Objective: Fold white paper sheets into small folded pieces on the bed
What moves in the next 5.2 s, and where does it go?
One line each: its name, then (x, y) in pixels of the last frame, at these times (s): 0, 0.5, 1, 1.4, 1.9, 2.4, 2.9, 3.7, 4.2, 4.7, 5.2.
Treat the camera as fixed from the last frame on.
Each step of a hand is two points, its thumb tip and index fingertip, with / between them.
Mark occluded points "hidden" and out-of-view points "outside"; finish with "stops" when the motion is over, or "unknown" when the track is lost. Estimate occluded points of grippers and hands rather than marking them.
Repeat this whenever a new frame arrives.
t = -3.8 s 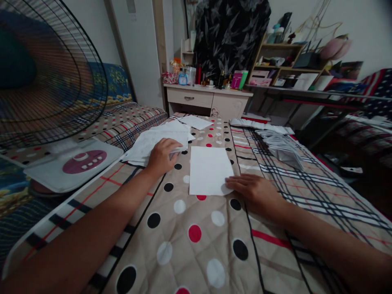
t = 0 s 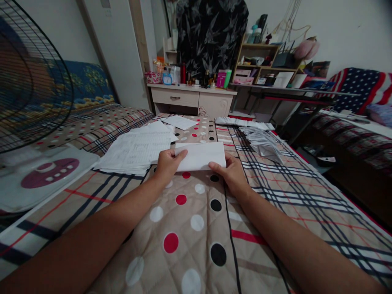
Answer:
white paper sheet: (200, 156) (206, 151) (205, 148) (205, 151) (203, 159) (205, 163) (199, 162) (198, 160) (206, 166) stops
left hand: (189, 151)/(186, 155) (200, 160)/(197, 160) (197, 157)/(195, 161) (196, 157)/(193, 155) (192, 154)/(188, 158) (191, 158)/(190, 153) (187, 153)/(185, 155) (188, 152)/(183, 154) (194, 157)/(191, 160) (188, 151)/(181, 163) (191, 153)/(188, 154)
right hand: (209, 163)/(210, 155) (217, 157)/(216, 153) (214, 158)/(217, 164) (212, 161)/(213, 159) (212, 161)/(212, 158) (218, 156)/(217, 156) (218, 154)/(214, 162) (211, 161)/(210, 162) (223, 156)/(226, 159) (223, 156)/(227, 161) (225, 157)/(229, 163)

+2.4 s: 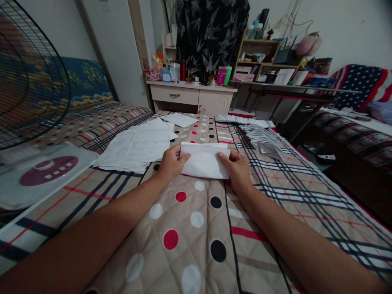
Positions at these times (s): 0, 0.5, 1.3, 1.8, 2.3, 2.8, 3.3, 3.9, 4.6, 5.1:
left hand: (191, 155)/(189, 151) (187, 151)/(185, 152) (188, 149)/(183, 151) (194, 154)/(191, 158) (188, 149)/(180, 160) (191, 150)/(188, 151) (188, 149)/(186, 148) stops
right hand: (218, 153)/(217, 154) (218, 151)/(214, 159) (211, 158)/(210, 159) (223, 153)/(226, 156) (223, 153)/(227, 159) (225, 154)/(229, 161) stops

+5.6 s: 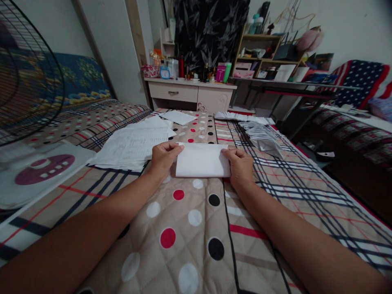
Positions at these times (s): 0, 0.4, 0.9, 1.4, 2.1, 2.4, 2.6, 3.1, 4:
white paper sheet: (203, 160) (202, 162) (204, 167) (203, 168) (207, 167) (209, 167) (204, 167) (200, 169) (202, 144)
left hand: (184, 147)/(180, 149) (185, 149)/(179, 150) (185, 156)/(187, 149) (185, 158)/(193, 160) unknown
right hand: (224, 150)/(227, 158) (222, 152)/(226, 158) (221, 157)/(226, 153) (221, 160)/(219, 158) (168, 172)/(184, 139) (158, 185)/(183, 153) (179, 185)/(197, 160) (205, 159)/(213, 149) (226, 139)/(227, 141)

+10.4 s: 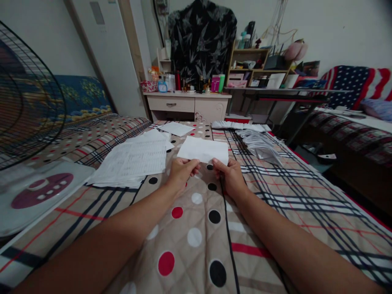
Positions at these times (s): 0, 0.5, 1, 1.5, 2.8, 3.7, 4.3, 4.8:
white paper sheet: (203, 150) (211, 149) (206, 154) (203, 156) (203, 155) (203, 164) (200, 160) (201, 158)
left hand: (200, 161)/(199, 167) (188, 153)/(189, 158) (206, 158)/(202, 163) (204, 159)/(199, 164) (196, 160)/(197, 155) (195, 173)/(195, 175) (195, 162)/(189, 167) (194, 163)/(189, 167)
right hand: (213, 160)/(217, 168) (220, 156)/(224, 165) (211, 160)/(213, 169) (220, 157)/(222, 165) (222, 158)/(219, 151) (213, 169)/(216, 175) (212, 158)/(214, 161) (210, 156)/(214, 160)

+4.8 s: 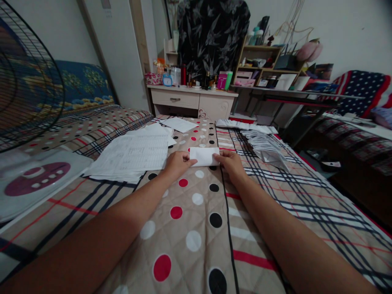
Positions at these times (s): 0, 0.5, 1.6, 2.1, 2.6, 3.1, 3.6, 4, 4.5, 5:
white paper sheet: (204, 157) (205, 152) (203, 160) (204, 160) (205, 160) (204, 160) (204, 161) (204, 161) (204, 163) (203, 169)
left hand: (196, 161)/(191, 165) (196, 153)/(194, 155) (193, 152)/(192, 153) (194, 155)/(192, 156) (195, 156)/(192, 158) (196, 156)/(192, 158) (195, 154)/(192, 158) (195, 154)/(191, 158) (195, 155)/(188, 158) (194, 163)/(195, 163)
right hand: (213, 155)/(218, 160) (214, 154)/(220, 158) (213, 155)/(220, 159) (215, 155)/(223, 157) (216, 154)/(224, 158) (216, 154)/(224, 158) (216, 154)/(224, 158) (216, 154)/(224, 158) (215, 155)/(224, 159) (213, 163)/(217, 165)

